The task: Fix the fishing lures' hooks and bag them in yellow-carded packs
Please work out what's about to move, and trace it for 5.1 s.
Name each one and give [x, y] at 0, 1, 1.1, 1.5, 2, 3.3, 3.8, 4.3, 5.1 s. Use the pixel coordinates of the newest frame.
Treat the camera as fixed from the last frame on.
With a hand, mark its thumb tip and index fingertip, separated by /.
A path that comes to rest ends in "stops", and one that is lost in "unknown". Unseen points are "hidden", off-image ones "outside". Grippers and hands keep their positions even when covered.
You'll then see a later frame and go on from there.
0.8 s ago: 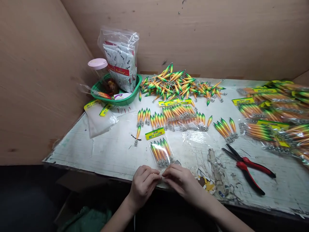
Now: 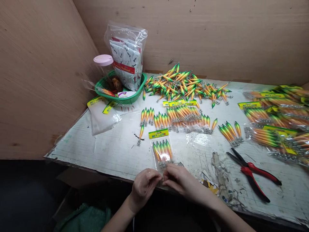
yellow-carded clear pack of lures: [162, 151] [161, 154] [161, 154] [162, 153] [161, 150] [166, 141] [169, 142] [225, 136] outside
left hand: [158, 178]/[160, 177] [158, 182]/[156, 181] [158, 181]/[157, 180] [159, 180]/[158, 179] [156, 177]/[158, 174] [156, 153]/[158, 157] [160, 149]/[157, 154] [193, 153]/[180, 145] [146, 130]/[139, 129]
right hand: [165, 181]/[170, 183] [154, 187]/[162, 184] [158, 186]/[166, 184] [178, 170]/[177, 170] [207, 148]/[198, 148] [175, 151]/[176, 158] [176, 150]/[178, 155] [206, 148]/[208, 144] outside

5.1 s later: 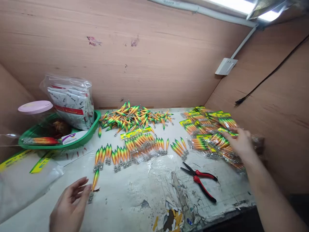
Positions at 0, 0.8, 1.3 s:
yellow-carded clear pack of lures: [139, 142] [140, 154] [139, 169]
left hand: [93, 180]/[88, 180] [142, 172]/[146, 174] [143, 199]/[145, 202]
right hand: [224, 127]/[227, 126] [148, 175]/[146, 176] [140, 205]/[146, 206]

